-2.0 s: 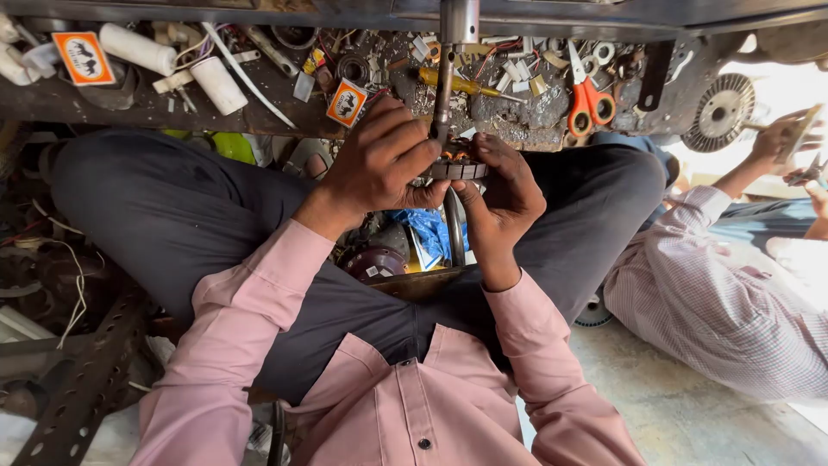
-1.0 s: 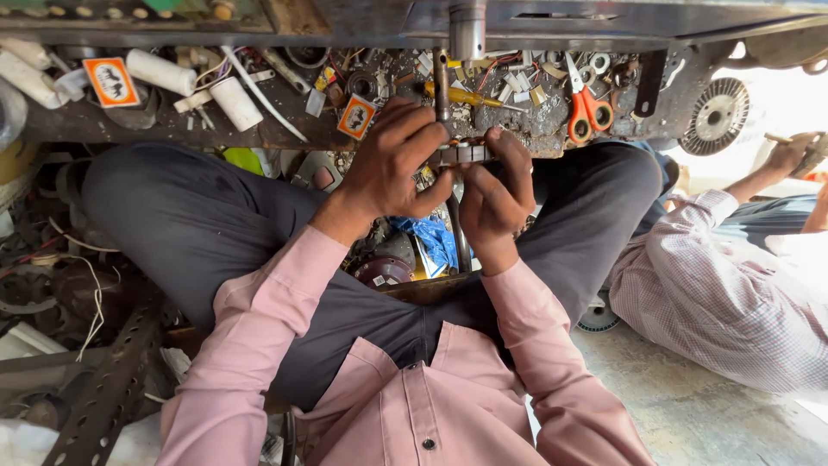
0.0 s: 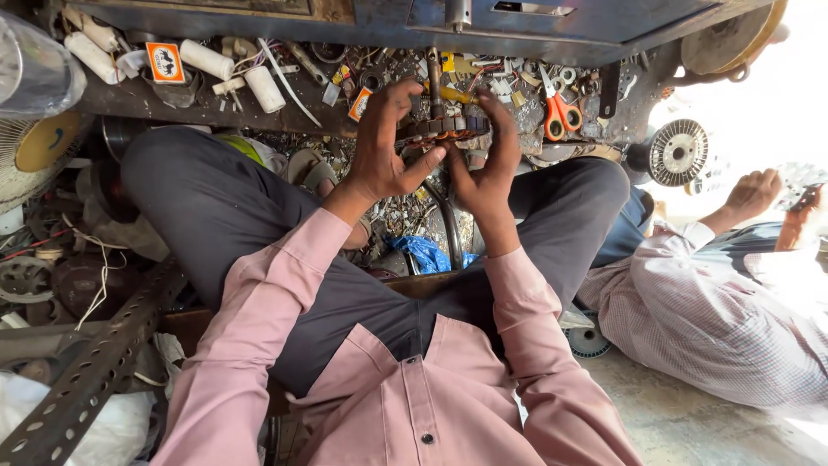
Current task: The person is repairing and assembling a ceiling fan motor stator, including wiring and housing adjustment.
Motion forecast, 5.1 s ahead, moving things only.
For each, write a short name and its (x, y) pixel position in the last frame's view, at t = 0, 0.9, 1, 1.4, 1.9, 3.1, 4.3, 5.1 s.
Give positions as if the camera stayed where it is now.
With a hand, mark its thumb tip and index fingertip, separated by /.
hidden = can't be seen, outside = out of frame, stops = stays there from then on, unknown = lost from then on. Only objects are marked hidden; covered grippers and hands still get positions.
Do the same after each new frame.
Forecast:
fan motor stator with copper coils and shaft: (441, 128) (450, 126) (450, 126) (450, 126) (475, 120) (457, 127) (450, 125) (446, 125)
small white insulation paper piece: hidden (438, 173) (439, 178) (446, 185) (482, 158) (470, 139) (458, 135) (454, 135)
left hand: (443, 150)/(416, 88) (451, 185)/(443, 154) (438, 173)/(437, 180) (445, 178)/(436, 190) (458, 161)/(462, 139) (452, 140)/(444, 119) (450, 138)/(444, 120) (442, 129)/(435, 116)
right hand: (450, 143)/(480, 99) (439, 182)/(448, 174) (447, 186)/(455, 181) (446, 193)/(477, 183) (481, 160)/(488, 157) (474, 141)/(480, 139) (466, 141)/(467, 133) (460, 138)/(464, 139)

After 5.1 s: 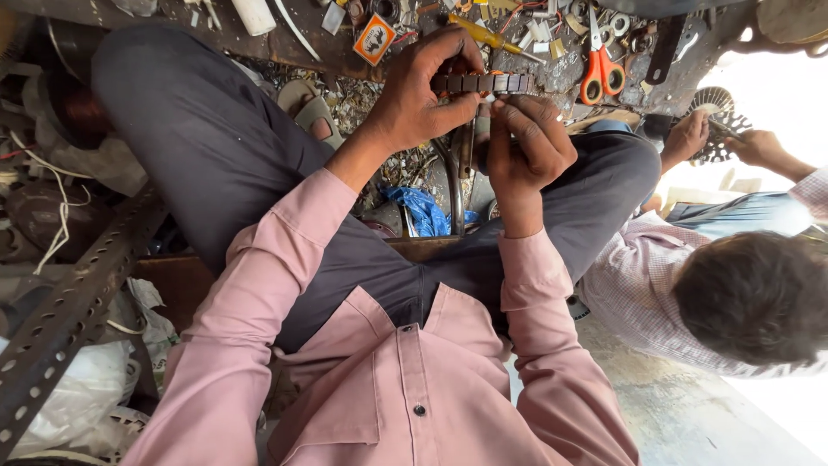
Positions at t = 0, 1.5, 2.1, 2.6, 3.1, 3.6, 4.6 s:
fan motor stator with copper coils and shaft: (481, 84) (479, 99) (489, 121) (499, 112) (490, 84) (487, 56) (494, 49)
left hand: (475, 88)/(469, 70) (482, 118)/(467, 84) (497, 159)/(484, 127) (489, 120)/(495, 91) (482, 100)/(486, 63) (475, 136)/(477, 57) (491, 68)/(493, 32)
right hand: (495, 103)/(502, 105) (485, 119)/(506, 124) (489, 141)/(510, 159) (501, 117)/(524, 132) (502, 97)/(505, 93) (492, 107)/(515, 63) (499, 107)/(520, 64)

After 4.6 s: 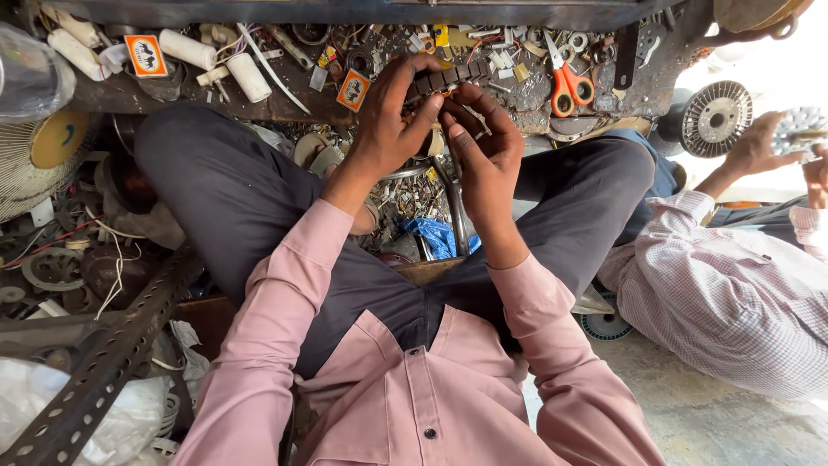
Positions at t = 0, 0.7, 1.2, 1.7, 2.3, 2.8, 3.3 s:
fan motor stator with copper coils and shaft: (446, 80) (433, 67) (431, 60) stops
orange-handled scissors: (565, 79) (565, 79) (565, 79) (565, 79) (565, 79) (557, 85) (504, 185)
small white insulation paper piece: hidden hidden hidden hidden (473, 151) (449, 168) (441, 158)
left hand: (438, 95)/(433, 66) (429, 80)/(402, 37) (433, 57)/(390, 28) (401, 102)/(386, 104) (465, 163)/(455, 151) (450, 164)/(443, 177) (439, 154)/(439, 160)
right hand: (453, 127)/(466, 89) (472, 117)/(484, 79) (520, 82)/(517, 78) (516, 82)/(524, 77) (483, 143)/(484, 141) (554, 111)/(568, 88) (492, 194)/(499, 169)

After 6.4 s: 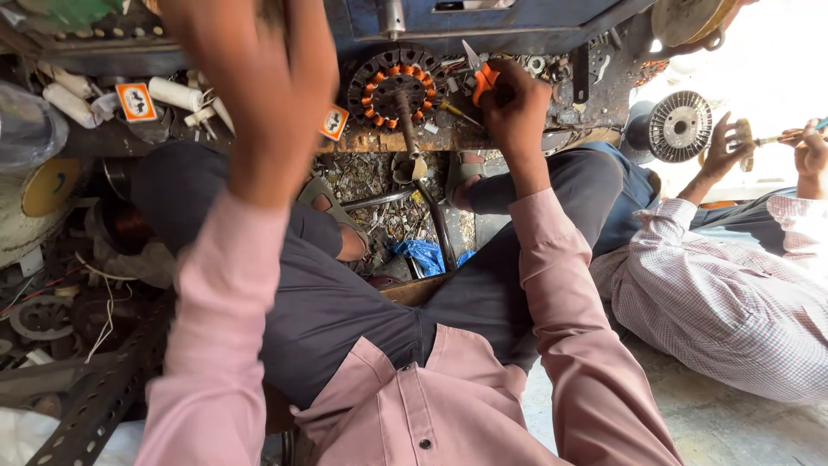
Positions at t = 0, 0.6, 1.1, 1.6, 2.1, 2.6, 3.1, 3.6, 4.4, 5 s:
orange-handled scissors: (483, 76) (505, 98) (458, 153) (459, 153) (480, 137) (538, 118) (526, 117) (473, 147) (439, 187) (421, 226)
small white insulation paper piece: hidden hidden (433, 174) (428, 170) (452, 160) (473, 77) hidden hidden hidden hidden
small white insulation paper strip: hidden hidden hidden hidden hidden hidden hidden (445, 174) (415, 197) (399, 189)
right hand: (488, 92)/(489, 66) (491, 112)/(500, 88) (441, 176)/(448, 153) (436, 176)/(443, 152) (461, 147)/(476, 128) (515, 121)/(536, 108) (504, 122)/(524, 106) (451, 172)/(462, 147) (421, 203)/(450, 172) (415, 255)/(409, 217)

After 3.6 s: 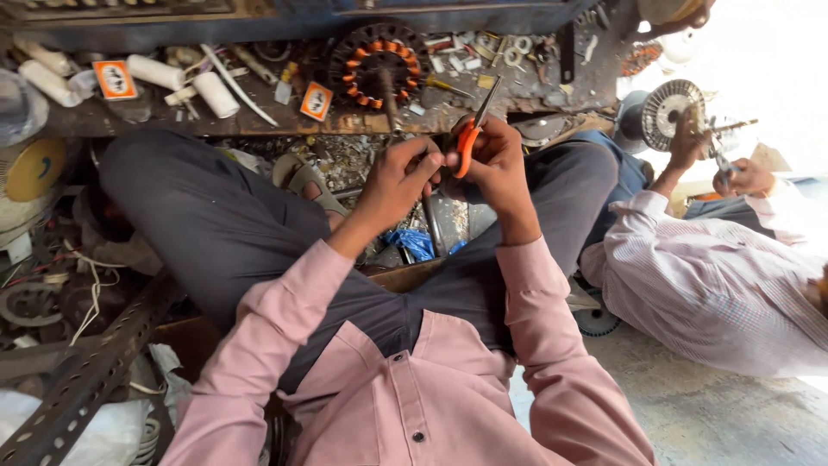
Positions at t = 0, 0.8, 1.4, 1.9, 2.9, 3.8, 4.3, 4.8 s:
orange-handled scissors: (471, 133) (429, 172) (409, 209) (411, 206) (423, 198) stops
small white insulation paper strip: (442, 160) (411, 183) (395, 174) (400, 174) (398, 162) stops
left hand: (443, 157)/(440, 165) (403, 185)/(400, 178) (391, 174)/(390, 176) (397, 172)/(394, 174) (396, 161)/(393, 170) (392, 164)/(394, 160) stops
right hand: (449, 158)/(460, 133) (418, 189)/(447, 158) (411, 242)/(406, 204) (408, 240)/(404, 199) (420, 230)/(417, 200) stops

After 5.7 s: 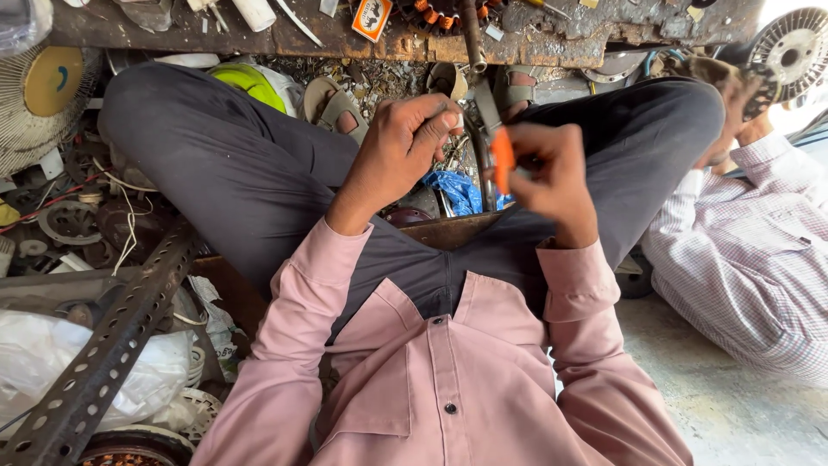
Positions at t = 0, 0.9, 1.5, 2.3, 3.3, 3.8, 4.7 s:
fan motor stator with copper coils and shaft: (453, 8) (453, 8) (453, 8) (453, 8) outside outside outside
orange-handled scissors: (499, 145) outside outside outside stops
small white insulation paper strip: (458, 120) outside outside hidden hidden hidden hidden
left hand: (455, 114)/(454, 130) outside outside (455, 33)/(434, 45) (449, 18)/outside (447, 32)/outside (449, 39)/(452, 9)
right hand: (496, 168)/(495, 140) (592, 1)/outside (586, 11)/outside (526, 87)/(542, 64) (482, 35)/(493, 36) (482, 36)/(484, 28) (475, 44)/(478, 33)

